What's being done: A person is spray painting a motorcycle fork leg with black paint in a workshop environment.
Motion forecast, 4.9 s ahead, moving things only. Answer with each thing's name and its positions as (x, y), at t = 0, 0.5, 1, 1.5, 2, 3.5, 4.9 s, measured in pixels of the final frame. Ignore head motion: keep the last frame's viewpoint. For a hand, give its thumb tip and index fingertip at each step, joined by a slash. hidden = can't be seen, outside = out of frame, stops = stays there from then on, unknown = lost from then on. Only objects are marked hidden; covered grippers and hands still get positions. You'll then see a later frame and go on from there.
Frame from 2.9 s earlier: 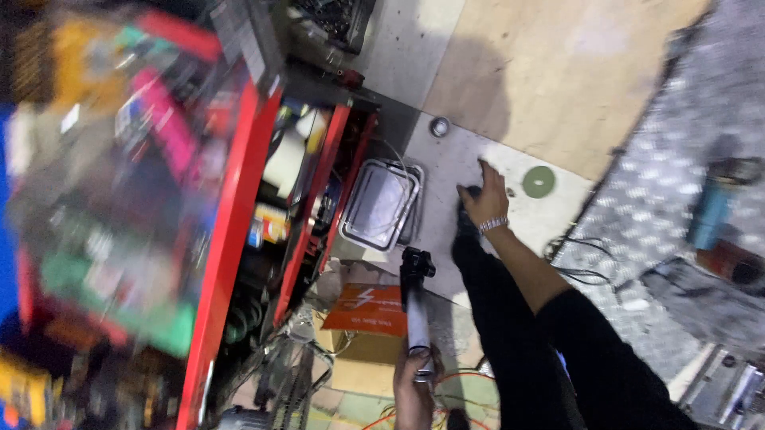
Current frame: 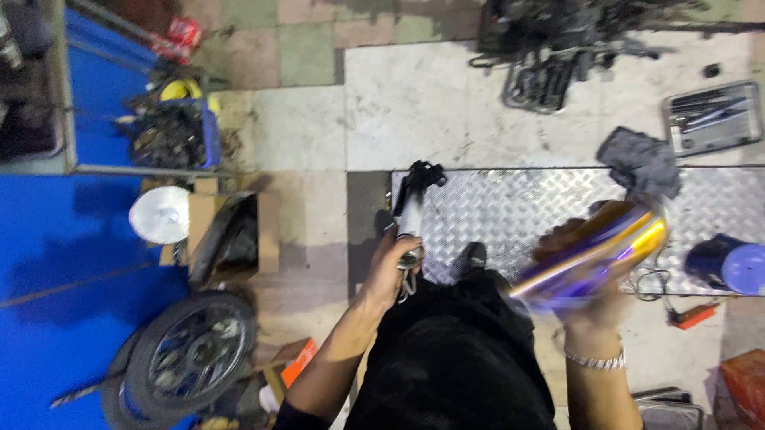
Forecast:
black and white motorcycle fork leg: (414, 209) (469, 221) (512, 233) (511, 226) (523, 216) (508, 218) (509, 198)
gold and blue spray paint can: (588, 257) (723, 290) outside outside outside outside outside
left hand: (420, 238)/(421, 229) (455, 244)/(463, 251) (501, 268)/(502, 275) (513, 294)/(495, 243) (528, 306)/(502, 245) (512, 294)/(485, 251) (514, 297)/(491, 243)
right hand: (649, 254)/(627, 228) (702, 258)/(705, 241) outside outside outside outside outside

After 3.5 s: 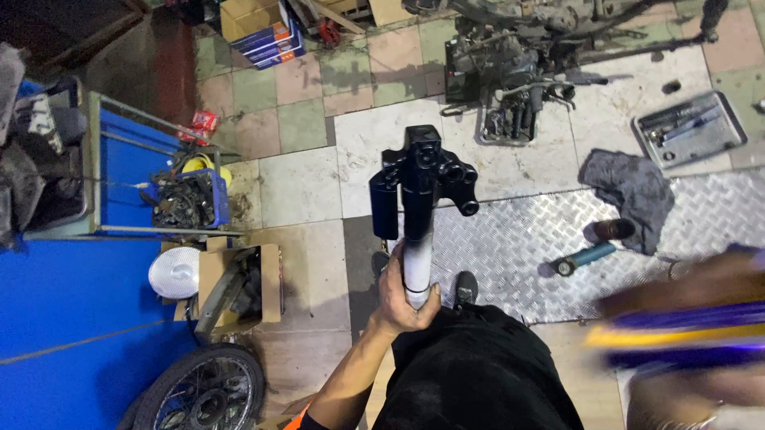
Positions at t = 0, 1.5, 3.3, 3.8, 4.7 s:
black and white motorcycle fork leg: (418, 215) (417, 199) (422, 204) (444, 223) (425, 220)
gold and blue spray paint can: (684, 332) (720, 327) (636, 325) (650, 346) (545, 280)
left hand: (438, 287)/(400, 246) (436, 288)/(410, 241) (413, 291)/(416, 244) (413, 297)/(443, 252) (429, 291)/(427, 267)
right hand: outside (690, 367)/(704, 296) (676, 321)/(646, 287) (639, 381)/(631, 303) (581, 248)/(516, 241)

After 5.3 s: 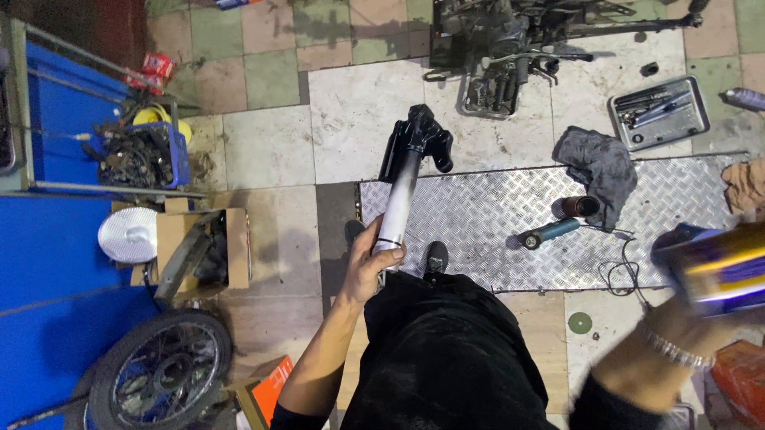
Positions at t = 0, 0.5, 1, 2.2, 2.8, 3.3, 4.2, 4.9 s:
black and white motorcycle fork leg: (405, 179) (403, 144) (383, 114) (382, 106) (373, 96) (354, 129) (350, 122) (362, 132)
gold and blue spray paint can: (723, 272) (514, 230) (465, 222) (483, 204) (486, 231) (492, 231) (492, 221) (450, 226)
left hand: (401, 254)/(405, 226) (426, 214)/(415, 195) (417, 195)/(382, 154) (407, 197)/(381, 148) (406, 197)/(362, 149) (377, 199)/(367, 181) (365, 199)/(350, 177) (373, 213)/(363, 186)
right hand: (693, 239)/(698, 232) (480, 235)/(553, 181) (447, 228)/(465, 169) (455, 222)/(474, 148) (463, 254)/(467, 186) (461, 246)/(493, 176) (456, 247)/(484, 169) (419, 238)/(450, 180)

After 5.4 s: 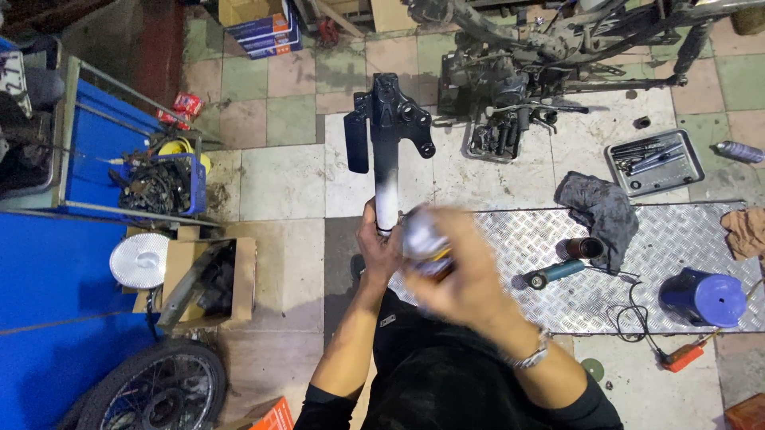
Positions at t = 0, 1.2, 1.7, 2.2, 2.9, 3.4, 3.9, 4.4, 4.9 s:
black and white motorcycle fork leg: (385, 153) (389, 140) (379, 126) (399, 139) (415, 154) (407, 145) (408, 144) (413, 147) (407, 155)
gold and blue spray paint can: (428, 251) (500, 172) (506, 153) (442, 243) (476, 238) (493, 236) (539, 215) (561, 213) (558, 215)
left hand: (398, 228)/(389, 201) (400, 208)/(386, 181) (371, 197)/(358, 165) (358, 193)/(346, 164) (370, 197)/(357, 174) (354, 183)/(352, 188) (346, 176)/(347, 191) stops
right hand: (406, 262)/(434, 207) (460, 170)/(517, 98) (462, 155)/(511, 75) (418, 260)/(429, 204) (447, 243)/(484, 188) (460, 237)/(499, 177) (496, 226)/(543, 162) (521, 211)/(573, 143) (516, 210)/(562, 137)

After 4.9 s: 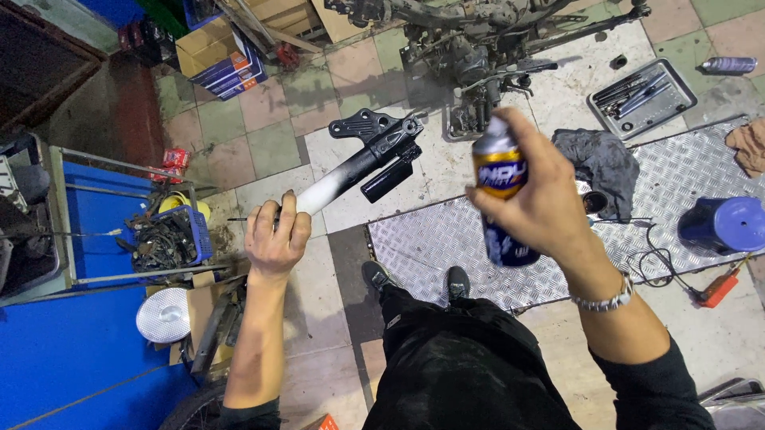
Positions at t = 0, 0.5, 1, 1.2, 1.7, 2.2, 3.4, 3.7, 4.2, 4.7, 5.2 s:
black and white motorcycle fork leg: (353, 168) (348, 184) (329, 182) (325, 179) (329, 173) (328, 174) (328, 159) (323, 152) (324, 150) (323, 145) (339, 159)
gold and blue spray paint can: (503, 193) (531, 205) (507, 237) (499, 234) (503, 235) (497, 259) (448, 208) (475, 178) (448, 185) (434, 214) (443, 227)
left hand: (297, 207)/(303, 215) (286, 214)/(285, 221) (290, 217)/(267, 217) (292, 215)/(262, 218) (309, 220)/(274, 209) (304, 213)/(271, 205) (322, 229)/(292, 211) (320, 229)/(290, 211) (325, 227)/(296, 212) (328, 219)/(303, 207) (351, 218)/(336, 206)
right hand: (464, 197)/(486, 117) (494, 205)/(527, 125) (477, 263)/(484, 178) (474, 263)/(468, 182) (467, 262)/(489, 170) (476, 299)/(458, 208) (429, 227)/(430, 172) (439, 191)/(459, 126) (422, 204)/(429, 131) (429, 238)/(411, 172) (426, 247)/(423, 183)

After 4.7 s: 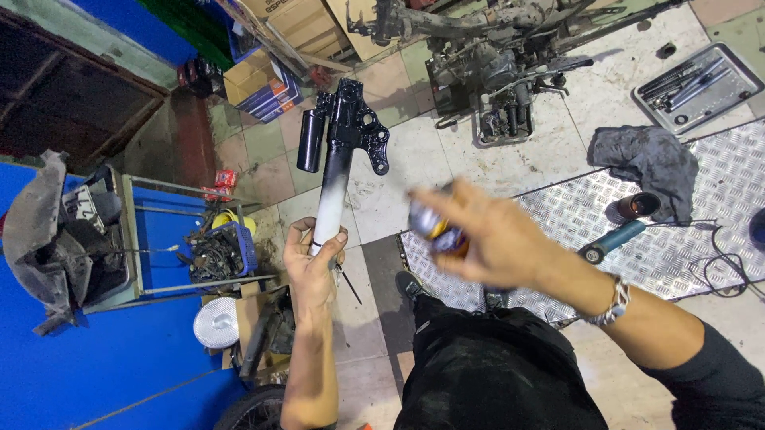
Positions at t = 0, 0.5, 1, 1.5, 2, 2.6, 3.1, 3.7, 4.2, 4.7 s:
black and white motorcycle fork leg: (338, 165) (354, 177) (371, 177) (366, 182) (379, 211) (369, 197) (363, 192) (365, 199) (359, 194) (347, 199)
gold and blue spray paint can: (440, 227) (451, 240) (441, 233) (461, 248) (466, 255) (435, 256) (428, 264) (456, 210) (425, 226) (450, 204)
left hand: (344, 233)/(322, 222) (365, 232)/(353, 221) (380, 212)/(376, 214) (361, 225)/(368, 217) (376, 254)/(374, 251) (383, 252)/(377, 242) (378, 252)/(374, 244) (366, 260)/(366, 251) (359, 258)/(354, 243) (349, 258)/(341, 242)
right hand: (437, 251)/(415, 188) (436, 260)/(429, 198) (426, 246)/(419, 195) (444, 261)/(434, 205) (450, 270)/(443, 212) (422, 273)/(411, 225) (421, 283)/(402, 241) (427, 222)/(433, 165) (409, 244)/(399, 183) (420, 217)/(421, 147)

